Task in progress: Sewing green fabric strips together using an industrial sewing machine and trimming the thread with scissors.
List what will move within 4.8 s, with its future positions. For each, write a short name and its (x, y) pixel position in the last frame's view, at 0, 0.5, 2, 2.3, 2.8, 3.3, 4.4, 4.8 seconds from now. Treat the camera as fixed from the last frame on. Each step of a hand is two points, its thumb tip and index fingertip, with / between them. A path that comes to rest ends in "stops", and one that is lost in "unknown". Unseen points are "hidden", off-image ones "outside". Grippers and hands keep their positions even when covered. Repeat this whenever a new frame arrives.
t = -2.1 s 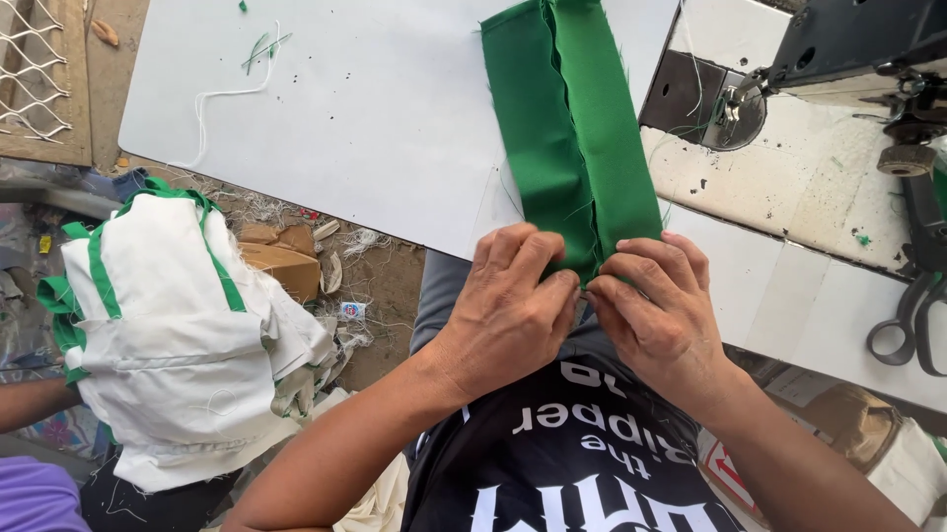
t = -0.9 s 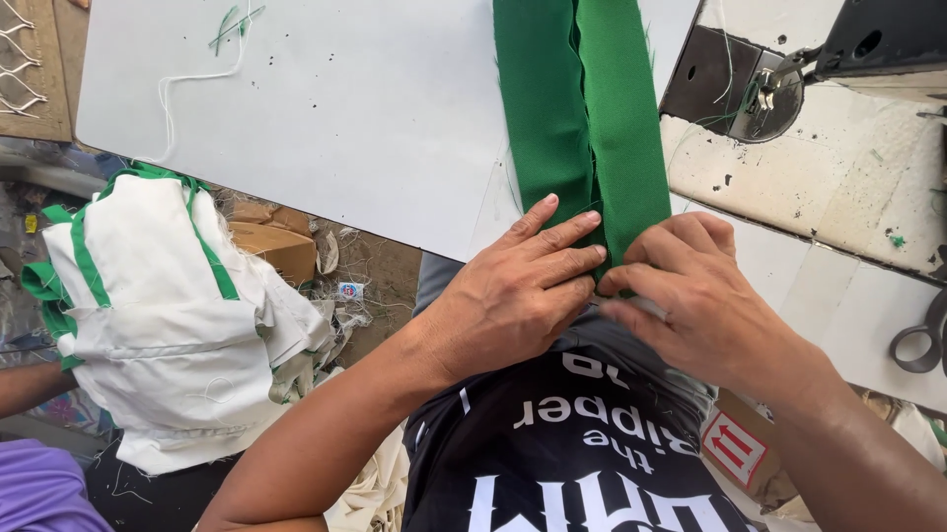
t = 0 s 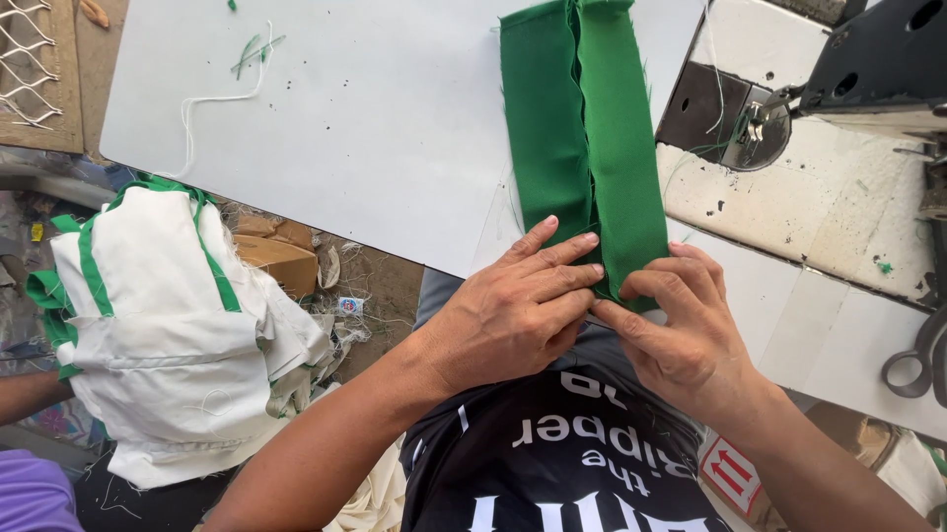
left hand: (583, 305)/(585, 302) (587, 301)/(598, 289) (582, 303)/(597, 292) (589, 308)/(588, 300) (572, 299)/(561, 299) (583, 323)/(589, 309) (575, 298)/(565, 312) (570, 295)/(551, 302)
right hand: (615, 304)/(596, 304) (598, 301)/(601, 302) (595, 293)/(597, 300) (600, 292)/(609, 299) (598, 289)/(602, 300) (603, 287)/(610, 304) (596, 290)/(608, 296) (595, 292)/(599, 300)

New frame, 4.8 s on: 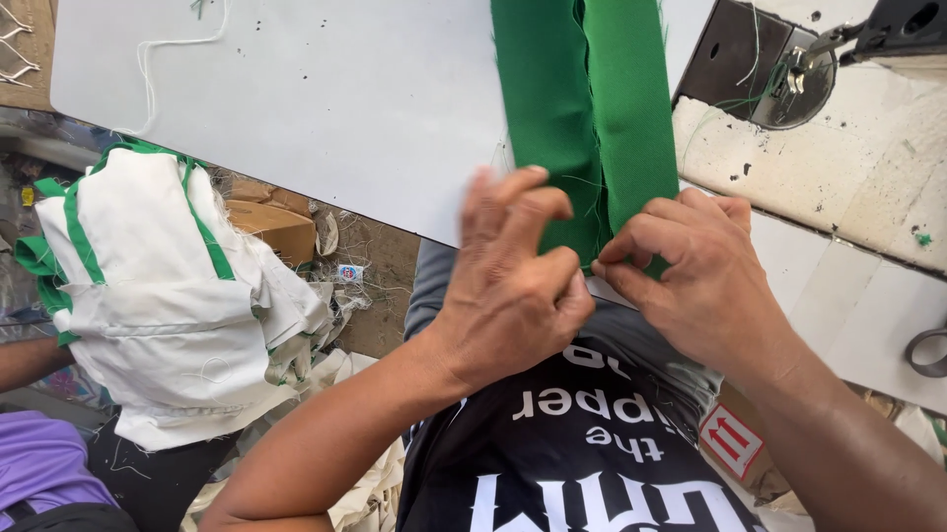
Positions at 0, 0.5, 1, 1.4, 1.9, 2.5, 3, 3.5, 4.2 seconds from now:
green sewn fabric piece: (590, 106) (596, 110) (590, 114) (590, 114) (573, 114) (581, 110) (590, 105) (596, 94) (594, 96)
left hand: (577, 271)/(555, 278) (588, 281)/(589, 276) (570, 310)/(589, 265) (577, 297)/(586, 284) (554, 308)/(556, 312) (554, 294)/(556, 281) (569, 284)/(566, 295) (582, 260)/(567, 281) (591, 257)/(580, 275)
right hand: (603, 267)/(608, 276) (605, 261)/(615, 274) (616, 279)/(605, 258) (611, 278)/(613, 271) (602, 305)/(617, 294) (594, 273)/(574, 260) (606, 249)/(601, 249) (601, 252)/(604, 250) (605, 255)/(619, 251)

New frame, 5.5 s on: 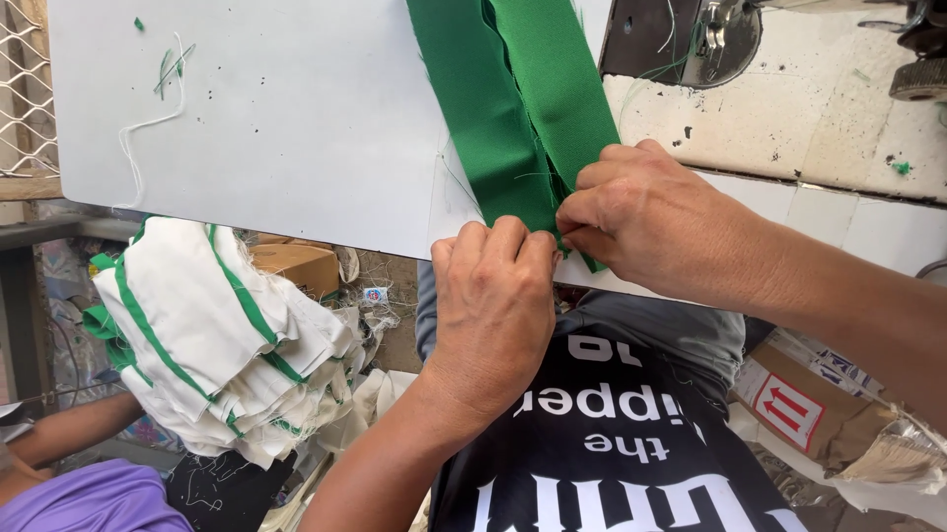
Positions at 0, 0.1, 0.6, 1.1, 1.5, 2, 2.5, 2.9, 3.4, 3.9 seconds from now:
green sewn fabric piece: (518, 95) (519, 96) (518, 98) (524, 99) (524, 108) (515, 135) (527, 145) (516, 163) (477, 173) (478, 180)
left hand: (538, 243)/(534, 275) (540, 244)/(533, 274) (555, 246)/(538, 266) (549, 241)/(555, 257) (550, 259)/(556, 246) (538, 268)/(551, 258) (537, 274)/(549, 281) (535, 325)/(510, 287) (527, 311)/(527, 320) (517, 312)/(504, 335)
right hand: (565, 235)/(588, 249) (569, 231)/(590, 245) (565, 231)/(587, 247) (566, 230)/(591, 247) (577, 230)/(585, 242) (561, 271)/(568, 263) (565, 273)/(576, 286) (569, 301)/(575, 305) (577, 276)/(575, 291) (572, 275)/(564, 295)

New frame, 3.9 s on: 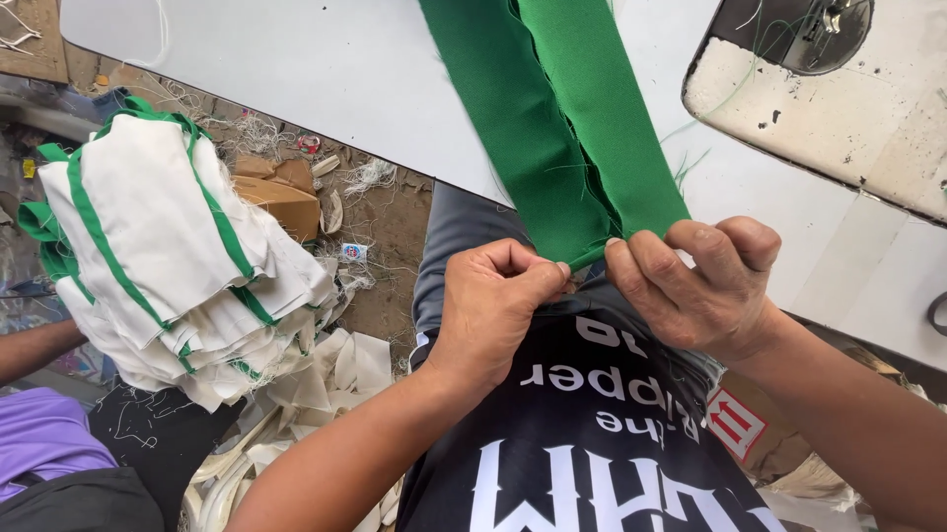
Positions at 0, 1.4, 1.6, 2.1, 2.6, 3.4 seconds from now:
green sewn fabric piece: (562, 115) (596, 26) (623, 59) (616, 64) (598, 58) (626, 64)
left hand: (566, 267)/(551, 287) (755, 74)/(805, 50) (755, 96)/(803, 73) (765, 108)/(822, 67) (731, 137)/(745, 143) (717, 192)/(773, 114)
right hand: (645, 232)/(626, 254) (718, 153)/(714, 146) (741, 147)/(750, 167) (742, 147)/(732, 164) (735, 150)/(731, 164) (813, 166)/(742, 154)

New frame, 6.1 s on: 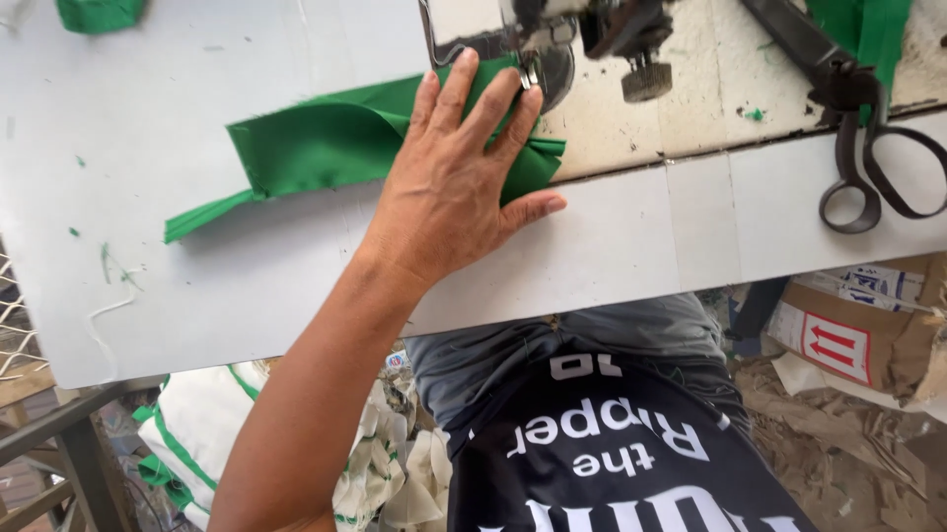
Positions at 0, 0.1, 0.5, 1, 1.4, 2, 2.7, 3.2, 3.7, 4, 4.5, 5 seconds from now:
large black scissors: (840, 83) (840, 83) (840, 83) (840, 83) (840, 83) (846, 81) (643, 284) (635, 275) (628, 270) (620, 271) (883, 99) (881, 82)
left hand: (566, 199)/(536, 90) (568, 202)/(536, 92) (566, 205)/(535, 95) (557, 200)/(527, 116) (536, 186)/(529, 128) (535, 198)/(532, 141) stops

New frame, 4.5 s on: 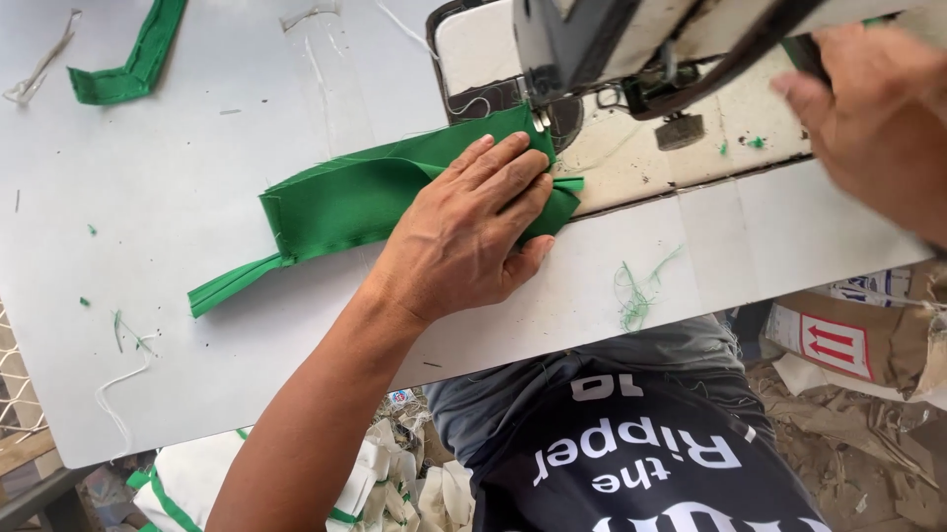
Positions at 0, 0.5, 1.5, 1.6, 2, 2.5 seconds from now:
right hand: (775, 79)/(821, 87) (601, 200)/(575, 166) (593, 214)/(588, 158) (557, 230)/(556, 163) (541, 239)/(553, 166) (543, 238)/(555, 163)

